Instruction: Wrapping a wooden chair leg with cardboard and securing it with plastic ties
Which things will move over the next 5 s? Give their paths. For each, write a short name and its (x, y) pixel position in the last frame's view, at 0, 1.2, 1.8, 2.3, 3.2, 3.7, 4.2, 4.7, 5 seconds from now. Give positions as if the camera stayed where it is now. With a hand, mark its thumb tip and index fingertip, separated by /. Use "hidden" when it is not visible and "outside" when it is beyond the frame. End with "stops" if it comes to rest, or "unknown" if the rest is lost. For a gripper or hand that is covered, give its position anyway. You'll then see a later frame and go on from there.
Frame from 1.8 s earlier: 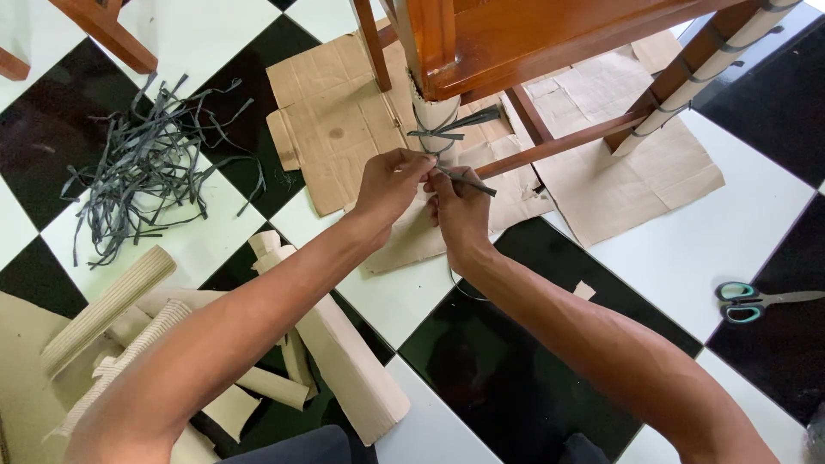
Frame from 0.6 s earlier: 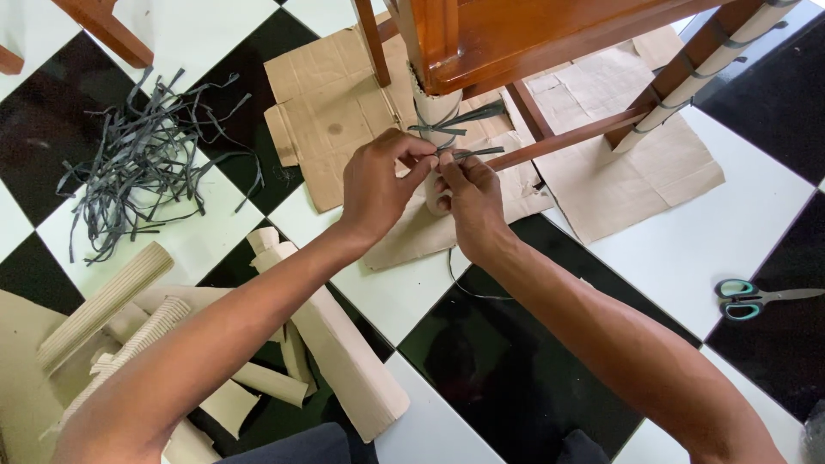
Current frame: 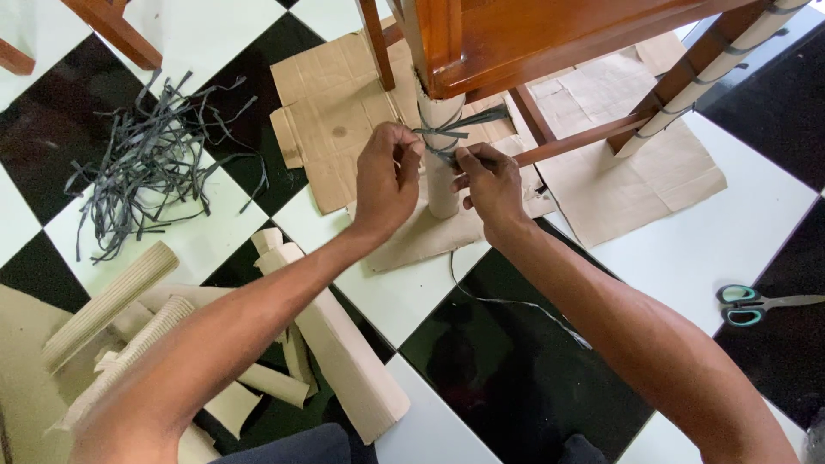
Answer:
dark plastic tie strip: (503, 302) (478, 298) (514, 179) (468, 147) (420, 164) (430, 184) (438, 197) stops
left hand: (414, 140)/(412, 144) (402, 176)/(397, 156) (407, 147)/(409, 103) (408, 150)/(401, 157) (392, 196)/(392, 196) (423, 222)/(423, 217) (443, 213)/(440, 216) (429, 195)/(436, 187) (431, 200)/(428, 188)
right hand: (462, 150)/(455, 161) (505, 303)/(508, 298) (495, 149)/(487, 137) (483, 150)/(476, 152) (447, 189)/(442, 185) (450, 188)/(444, 187) (443, 194)/(436, 190) (449, 192)/(440, 192) (450, 188)/(439, 190)

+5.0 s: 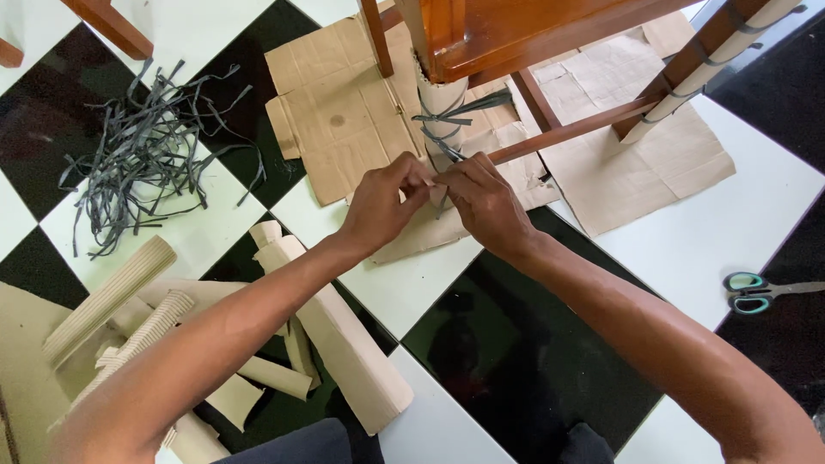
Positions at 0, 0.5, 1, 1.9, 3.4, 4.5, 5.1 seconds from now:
dark plastic tie strip: (433, 186) (438, 183) (441, 172) (439, 158) (440, 162) (432, 176) (439, 171)
left hand: (429, 192)/(426, 180) (424, 185)/(432, 175) (437, 175)/(439, 193) (407, 140)/(408, 147) (432, 166)/(434, 163) (436, 168)/(434, 177) (429, 172)/(429, 171)
right hand: (447, 179)/(437, 181) (446, 178)/(441, 183) (442, 171)/(445, 179) (443, 184)/(448, 187) (452, 173)/(444, 178) (423, 188)/(419, 191) (437, 176)/(432, 180)

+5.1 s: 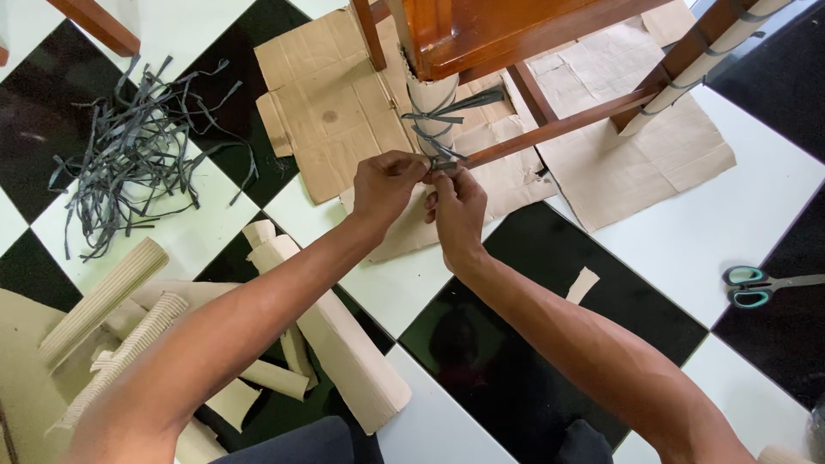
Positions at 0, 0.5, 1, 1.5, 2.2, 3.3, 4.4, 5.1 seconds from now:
dark plastic tie strip: (438, 166) (438, 163) (435, 167) (440, 164) (479, 190) stops
dark plastic tie strip: (250, 164) (250, 164) (250, 164) (250, 164) (250, 164) (250, 164) (252, 175) (447, 213)
left hand: (429, 169)/(430, 167) (425, 168)/(427, 160) (420, 167)/(424, 162) (424, 165)/(424, 166) (356, 196)/(348, 186) (340, 276)/(342, 264) (324, 244)/(322, 233) (420, 266)/(416, 233)
right hand: (437, 172)/(432, 176) (445, 164)/(433, 171) (441, 166)/(436, 172) (445, 164)/(437, 175) (477, 275)/(484, 277) (510, 263)/(516, 262) (482, 268)/(482, 270) (517, 238)/(512, 246)

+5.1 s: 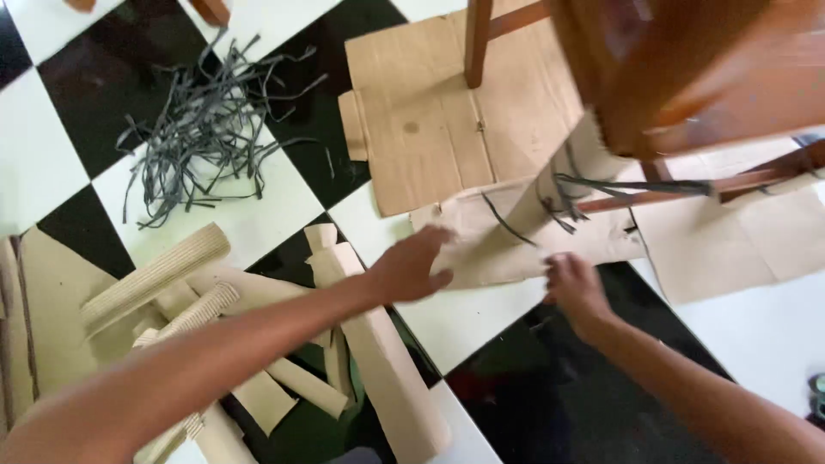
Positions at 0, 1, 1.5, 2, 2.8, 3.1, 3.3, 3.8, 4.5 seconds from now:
dark plastic tie strip: (508, 224) (583, 235) (546, 216) (557, 229) (594, 266) (587, 264) (579, 260) (573, 247) (579, 233)
left hand: (455, 270)/(453, 233) (505, 201)/(503, 192) (478, 215)/(472, 219) (476, 236)/(480, 232) (523, 264)/(511, 262) (504, 233)/(510, 224) (503, 231)/(511, 221) (508, 220)/(505, 229) (495, 192)/(501, 199)
right hand: (556, 254)/(547, 261) (541, 199)/(543, 190) (568, 222)/(553, 218) (537, 233)/(530, 229) (527, 239)/(518, 232) (523, 240)/(516, 234) (526, 239)/(520, 232) (524, 233)/(527, 238) (535, 238)/(530, 243)

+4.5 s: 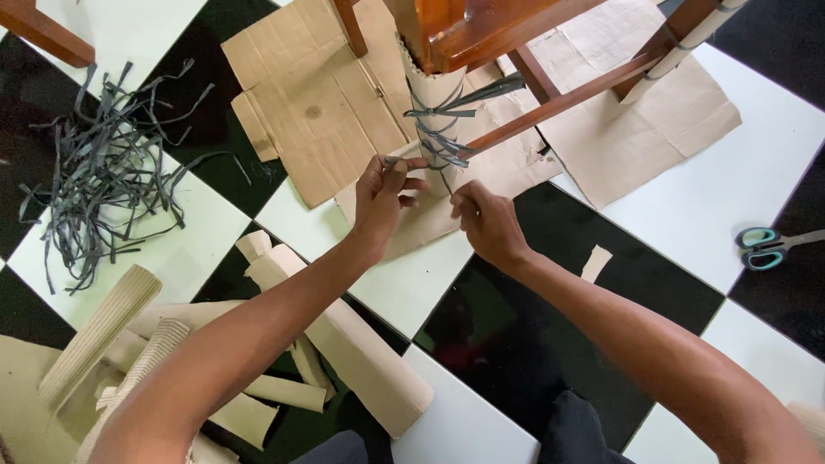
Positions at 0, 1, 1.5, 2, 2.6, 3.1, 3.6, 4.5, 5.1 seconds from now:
dark plastic tie strip: (437, 170) (429, 171) (432, 168) (434, 182) (441, 182) (437, 177) (439, 183) (434, 180) (455, 179)
left hand: (399, 159)/(407, 164) (395, 144)/(402, 158) (418, 178)/(420, 171) (427, 182)/(431, 180) (431, 180)/(431, 183) (432, 183)/(435, 184) (428, 181)/(427, 184) (431, 184)/(429, 178) (445, 302)/(452, 302)
right hand: (456, 194)/(452, 201) (442, 180)/(447, 180) (447, 177)/(440, 180) (435, 191)/(429, 189) (433, 188)/(429, 190) (441, 182)/(435, 184) (444, 174)/(438, 180) (447, 174)/(441, 178) (547, 210)/(552, 210)

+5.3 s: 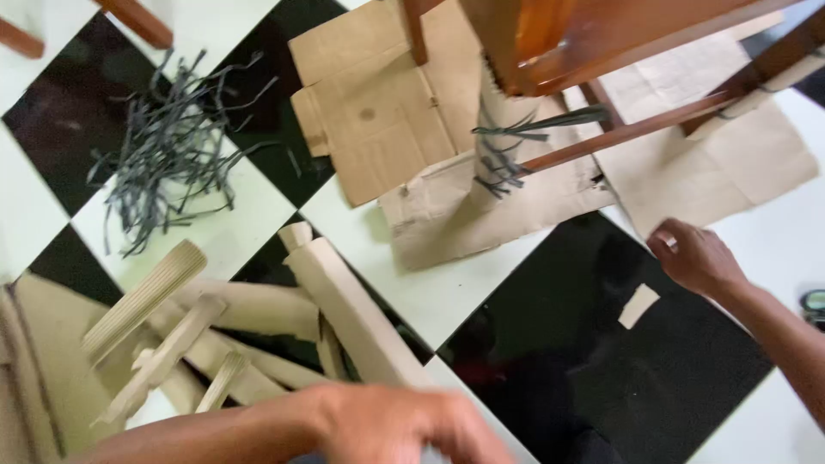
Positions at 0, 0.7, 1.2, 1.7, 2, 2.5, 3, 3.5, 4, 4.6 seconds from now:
dark plastic tie strip: (268, 146) (268, 146) (307, 162) (423, 206) (532, 247) (577, 237) (557, 157) (508, 173) (479, 175) (479, 181)
left hand: outside (351, 236)/(348, 220) (309, 195)/(303, 184) (418, 235)/(417, 239) (483, 235)/(479, 239) (506, 247)/(506, 242) (455, 195)/(447, 168) (438, 177)/(430, 183) (441, 210)/(440, 211) (444, 222)/(442, 224)
right hand: (651, 243)/(651, 245) (555, 283)/(558, 285) (530, 316)/(536, 315) (494, 270)/(498, 244) (513, 261)/(506, 261) (524, 243)/(517, 246) (568, 191)/(562, 190) (492, 187)/(492, 190) (512, 196)/(496, 187) (499, 193)/(502, 196)

